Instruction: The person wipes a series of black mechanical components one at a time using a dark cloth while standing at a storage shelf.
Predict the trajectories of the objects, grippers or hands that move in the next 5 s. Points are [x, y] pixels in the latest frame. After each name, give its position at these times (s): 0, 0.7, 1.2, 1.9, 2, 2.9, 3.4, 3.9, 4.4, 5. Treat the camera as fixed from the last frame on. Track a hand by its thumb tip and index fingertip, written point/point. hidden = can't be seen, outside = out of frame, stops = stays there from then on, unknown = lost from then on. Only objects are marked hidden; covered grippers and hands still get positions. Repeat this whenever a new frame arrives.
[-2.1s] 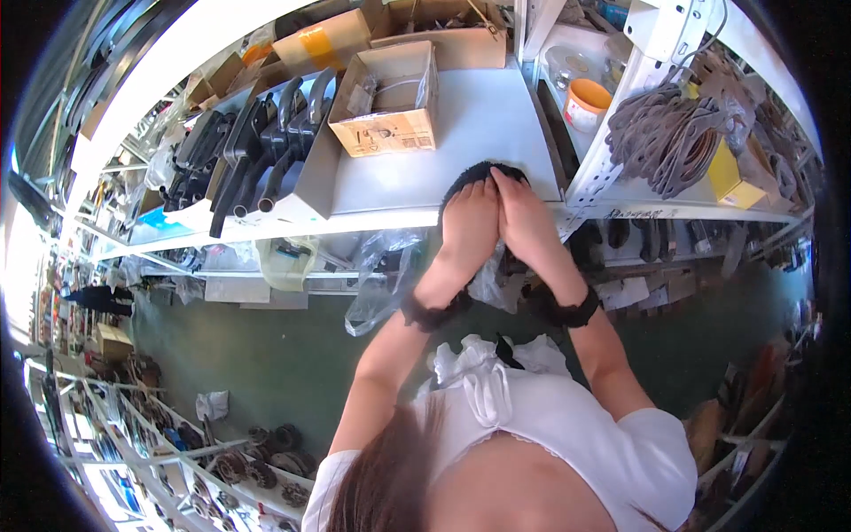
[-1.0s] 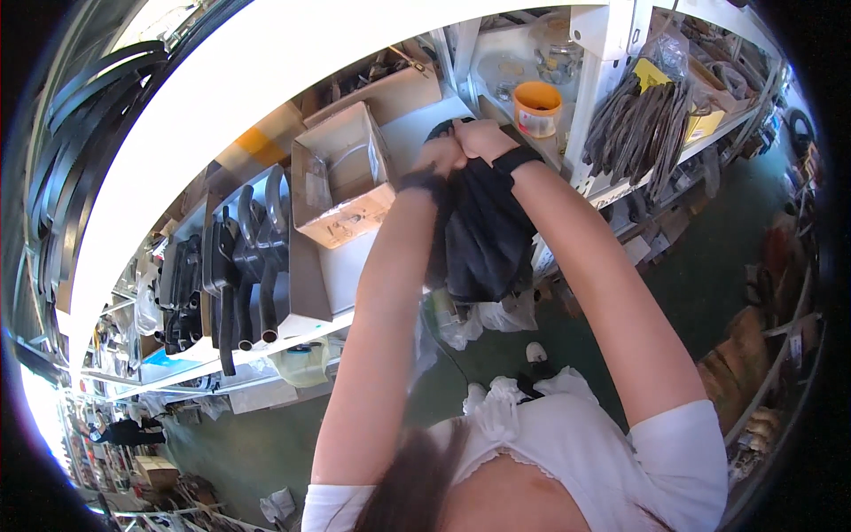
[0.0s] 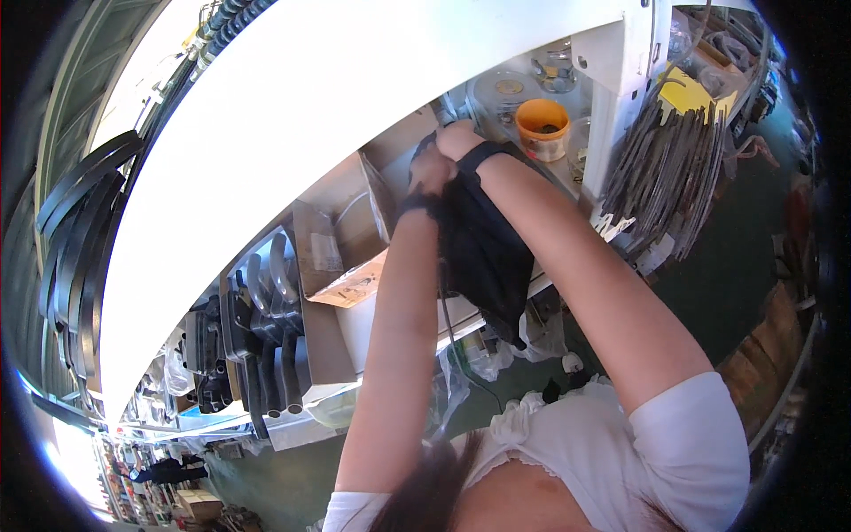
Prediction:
dark cloth: [481, 250] [484, 240] [502, 238] [513, 256] [522, 266] [542, 265] [505, 249] [503, 264] [483, 297] [526, 280]
left hand: [450, 153]/[441, 142] [450, 162]/[438, 147] [471, 183]/[458, 159] [490, 227]/[476, 194] [497, 238]/[481, 212] [517, 244]/[499, 213] [483, 190]/[478, 165] [508, 265]/[506, 244] [489, 320]/[483, 302] [522, 274]/[525, 247]
right hand: [439, 140]/[443, 138] [440, 149]/[444, 146] [455, 164]/[459, 148] [488, 213]/[479, 183] [500, 228]/[487, 195] [504, 228]/[502, 202] [479, 167]/[485, 158] [518, 248]/[520, 236] [495, 305]/[493, 281] [538, 260]/[540, 236]

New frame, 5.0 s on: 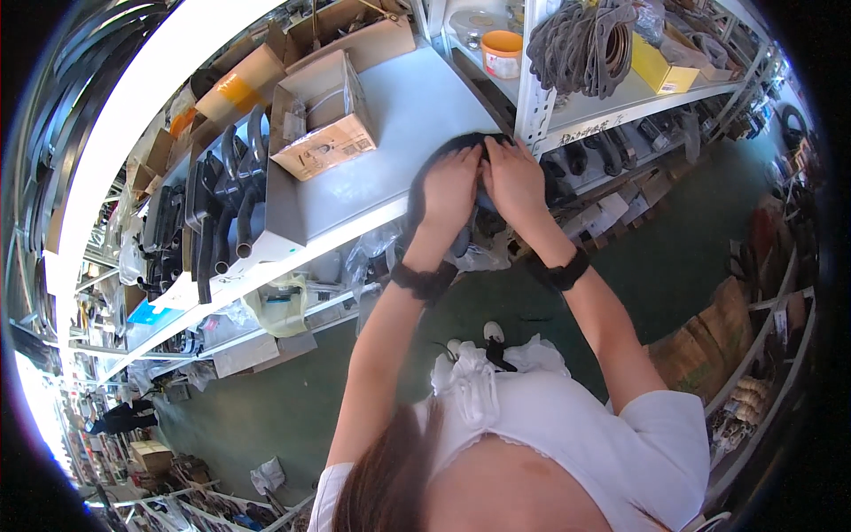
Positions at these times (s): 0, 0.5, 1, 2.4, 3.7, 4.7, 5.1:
dark cloth: [475, 180] [442, 182] [484, 178] [394, 203] [490, 197] [500, 192] [460, 217]
left hand: [471, 175]/[476, 151] [438, 199]/[442, 180] [476, 167]/[483, 150] [403, 226]/[402, 206] [479, 230]/[482, 200] [488, 239]/[490, 198] [433, 262]/[421, 227]
right hand: [487, 162]/[490, 142] [454, 197]/[453, 163] [489, 172]/[493, 138] [415, 204]/[405, 190] [476, 212]/[474, 174] [481, 221]/[495, 176] [421, 244]/[411, 211]

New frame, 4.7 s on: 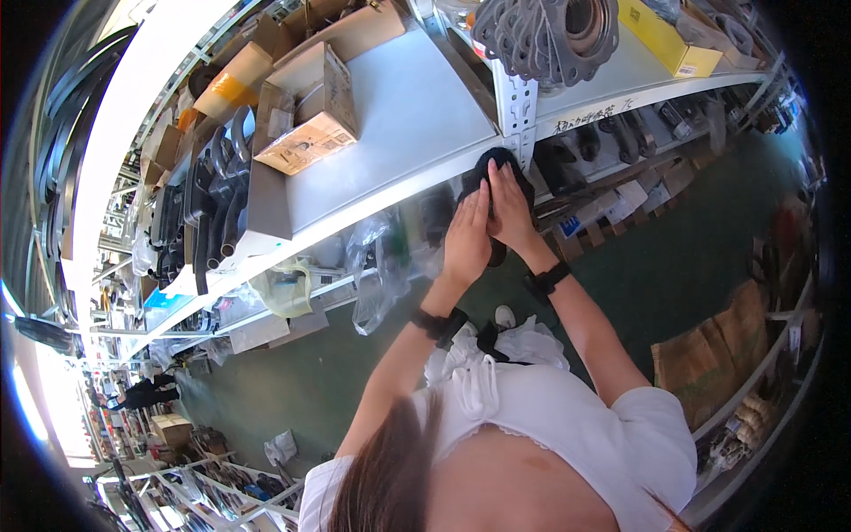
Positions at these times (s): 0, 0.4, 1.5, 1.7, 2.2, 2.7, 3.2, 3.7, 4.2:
dark cloth: [497, 180] [453, 206] [402, 232] [364, 248] [311, 264] [265, 280] [230, 293] [211, 311] [207, 314]
left hand: [483, 229]/[485, 186] [424, 252]/[410, 217] [390, 279]/[349, 249] [360, 288]/[322, 258] [309, 297]/[278, 271] [269, 309]/[245, 288] [235, 318]/[214, 303] [220, 339]/[202, 320] [248, 351]/[238, 333]
right hand: [479, 209]/[491, 163] [413, 234]/[401, 201] [362, 252]/[347, 229] [338, 261]/[321, 232] [299, 274]/[280, 250] [270, 289]/[246, 278] [235, 303]/[210, 296] [214, 310]/[194, 304] [216, 310]/[196, 303]

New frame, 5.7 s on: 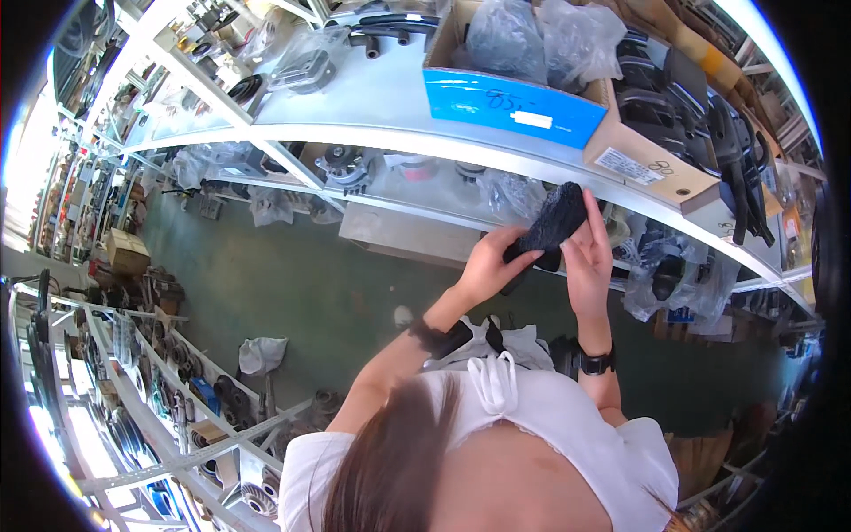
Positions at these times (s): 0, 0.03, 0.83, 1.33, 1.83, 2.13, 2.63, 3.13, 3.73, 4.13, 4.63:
dark cloth: [553, 223] [549, 223] [341, 177] [306, 149] [439, 200] [523, 222] [485, 194] [420, 197] [385, 199] [373, 188] [398, 208]
left hand: [537, 260]/[529, 235] [534, 259]/[525, 239] [346, 177]/[351, 181] [322, 174]/[325, 173] [448, 210]/[449, 205] [517, 247]/[511, 241] [464, 221]/[462, 218] [404, 187]/[412, 179] [341, 182]/[347, 175] [330, 198]/[324, 184] [373, 213]/[408, 219]
right hand: [561, 243]/[586, 191] [557, 237]/[586, 188] [335, 141]/[324, 118] [290, 146]/[291, 126] [434, 173]/[425, 139] [535, 208]/[536, 170] [510, 200]/[523, 171] [437, 230]/[450, 210] [425, 175]/[423, 178] [407, 145]/[411, 152] [368, 195]/[372, 193]

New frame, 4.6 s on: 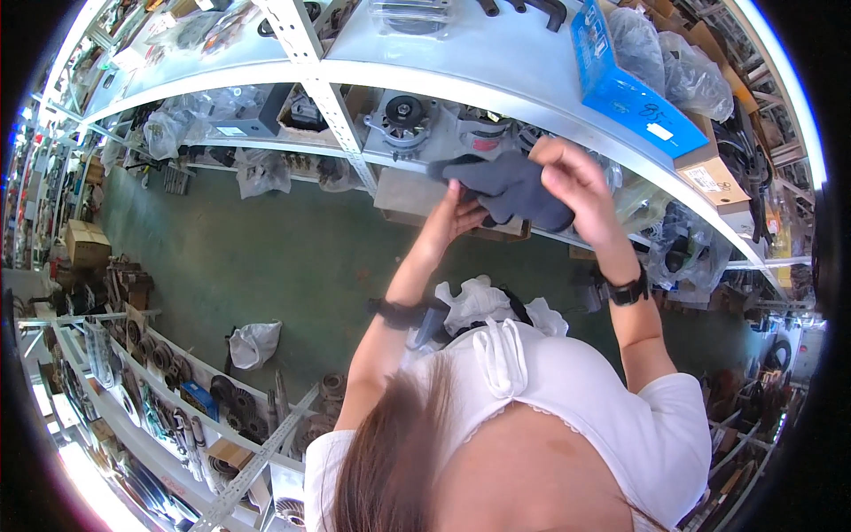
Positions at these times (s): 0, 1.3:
dark cloth: [512, 186] [489, 196]
left hand: [456, 186]/[474, 192] [479, 227]/[466, 170]
right hand: [541, 178]/[535, 174] [500, 195]/[505, 182]

